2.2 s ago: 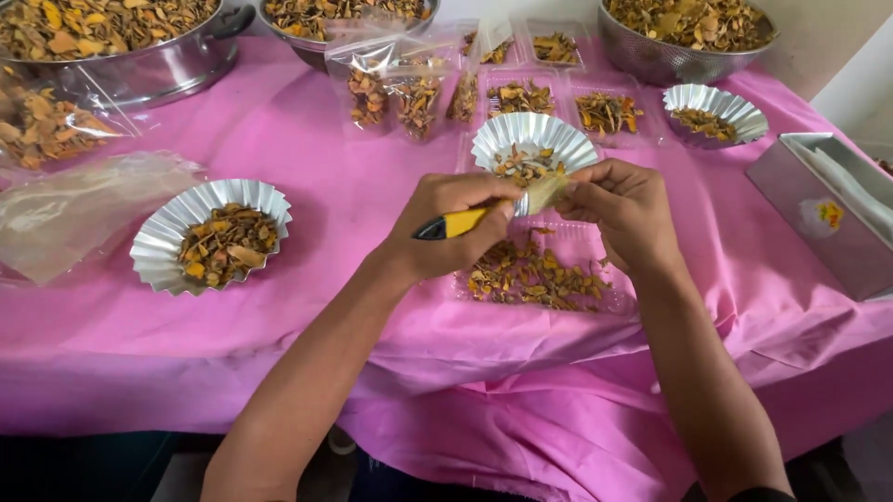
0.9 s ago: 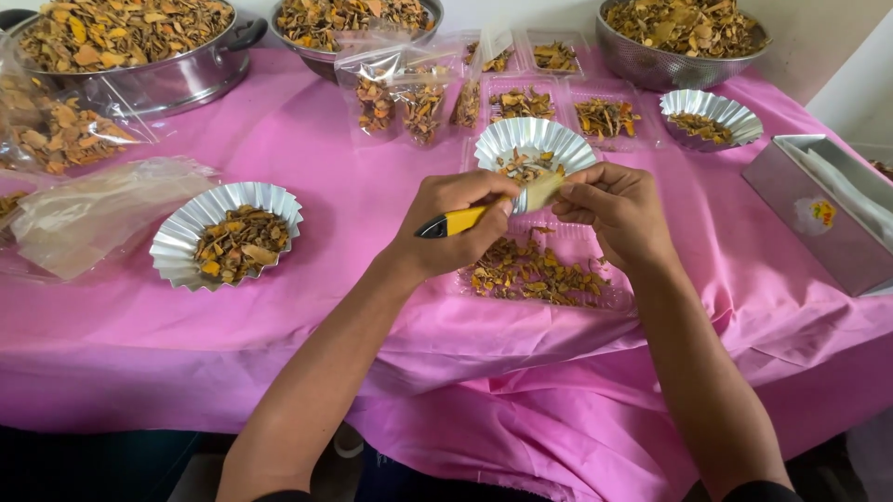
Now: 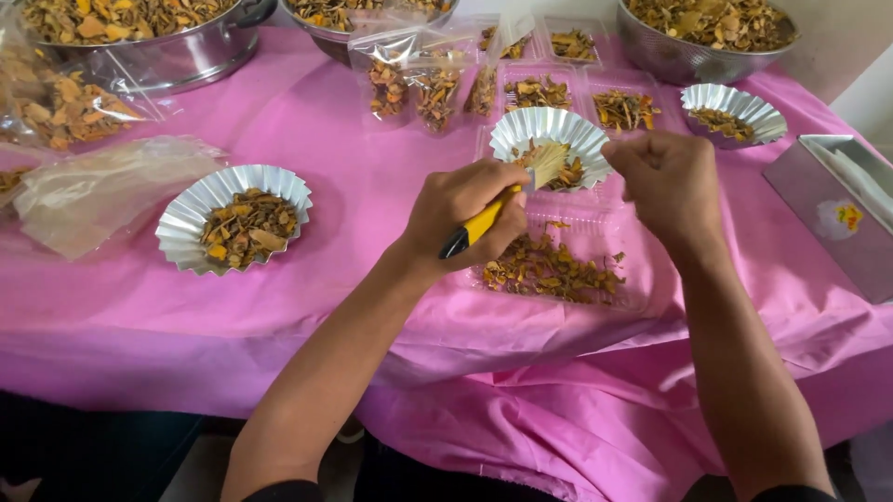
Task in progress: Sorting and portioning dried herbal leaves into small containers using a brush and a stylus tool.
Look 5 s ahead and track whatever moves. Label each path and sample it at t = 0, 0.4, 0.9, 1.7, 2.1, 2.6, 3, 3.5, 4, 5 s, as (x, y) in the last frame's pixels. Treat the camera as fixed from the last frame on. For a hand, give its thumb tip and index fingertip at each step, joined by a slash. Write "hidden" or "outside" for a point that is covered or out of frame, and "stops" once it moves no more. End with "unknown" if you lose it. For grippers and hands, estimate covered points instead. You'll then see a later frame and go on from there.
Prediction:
yellow-handled brush: (500, 205) (505, 207) (509, 220) (511, 224) (516, 230) (521, 235) (526, 232) (517, 230) (518, 237) (501, 210)
left hand: (522, 199)/(530, 187) (528, 201)/(533, 193) (532, 215)/(537, 204) (536, 220)/(540, 214) (541, 228)/(543, 221) (545, 231)/(550, 224) (548, 232)/(557, 223) (543, 229)/(549, 223) (545, 239)/(548, 232) (528, 203)/(537, 191)
right hand: (614, 151)/(611, 159) (571, 256)/(555, 255) (568, 233)/(562, 226) (568, 248)/(561, 245) (564, 257)/(571, 253) (572, 217)/(569, 213) (589, 199)/(589, 193) (591, 198)/(591, 194) (595, 192)/(590, 189) (594, 149)/(602, 133)

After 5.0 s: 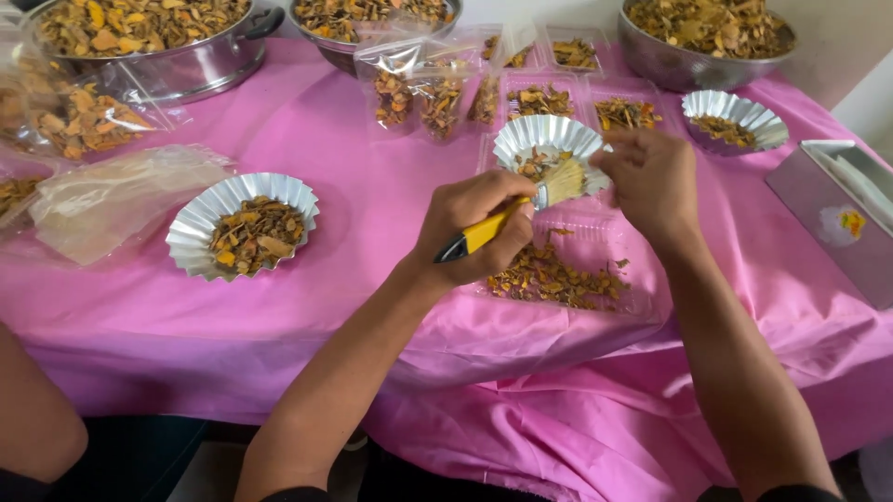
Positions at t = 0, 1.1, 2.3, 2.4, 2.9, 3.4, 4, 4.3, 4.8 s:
yellow-handled brush: (505, 218) (510, 227) (501, 222) (503, 220) (544, 145) (479, 134) (489, 147) (491, 156) (491, 156)
fluted foil cup of dried herbs: (550, 151) (550, 151) (550, 151) (550, 151) (550, 151) (558, 156) (559, 156) (560, 157) (570, 149)
clear plastic clamshell tray of herb bits: (564, 269) (564, 269) (564, 269) (564, 269) (564, 269) (564, 269) (563, 262) (561, 262) (576, 253)
left hand: (532, 211)/(540, 199) (536, 219)/(541, 212) (526, 213)/(531, 214) (527, 213)/(534, 212) (563, 148)/(578, 123) (504, 116)/(491, 144) (510, 153)/(495, 164) (510, 148)/(502, 159) (510, 144)/(501, 157)
right hand: (596, 157)/(604, 141) (570, 227)/(573, 225) (585, 151)/(587, 128) (594, 149)/(596, 153) (622, 114)/(624, 120) (607, 170)/(594, 165) (618, 158)/(626, 181) (624, 165)/(627, 181) (635, 161)/(633, 170)

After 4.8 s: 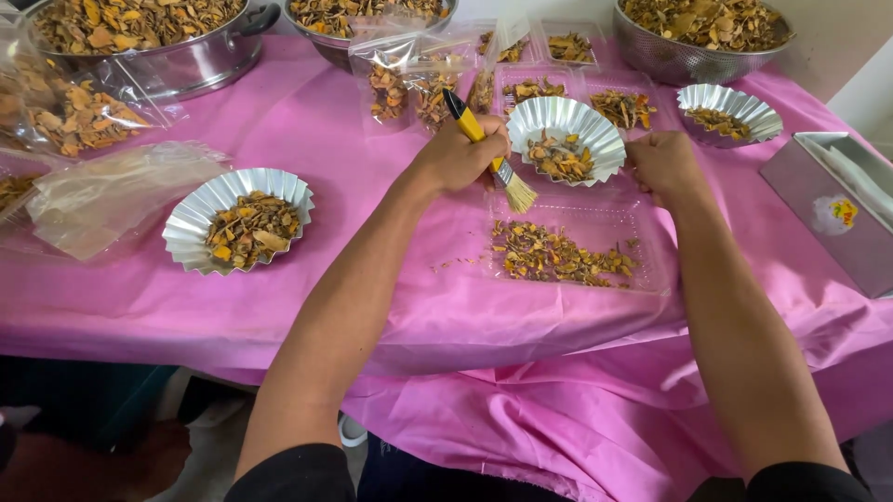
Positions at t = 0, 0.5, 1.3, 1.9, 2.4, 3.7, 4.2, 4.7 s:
yellow-handled brush: (487, 149) (487, 151) (494, 154) (495, 159) (497, 161) (516, 158) (506, 152) (507, 148)
left hand: (505, 137)/(497, 150) (503, 140)/(498, 152) (515, 155)/(509, 170) (517, 156)/(513, 172) (518, 159)/(510, 174) (535, 151)/(532, 163) (527, 141)/(519, 150) (542, 126)/(528, 149)
right hand: (630, 154)/(628, 163) (634, 147)/(628, 162) (559, 224)/(548, 226) (570, 239)/(548, 235) (559, 247)/(559, 254) (576, 163)/(573, 163) (622, 110)/(620, 110) (657, 91)/(666, 148)

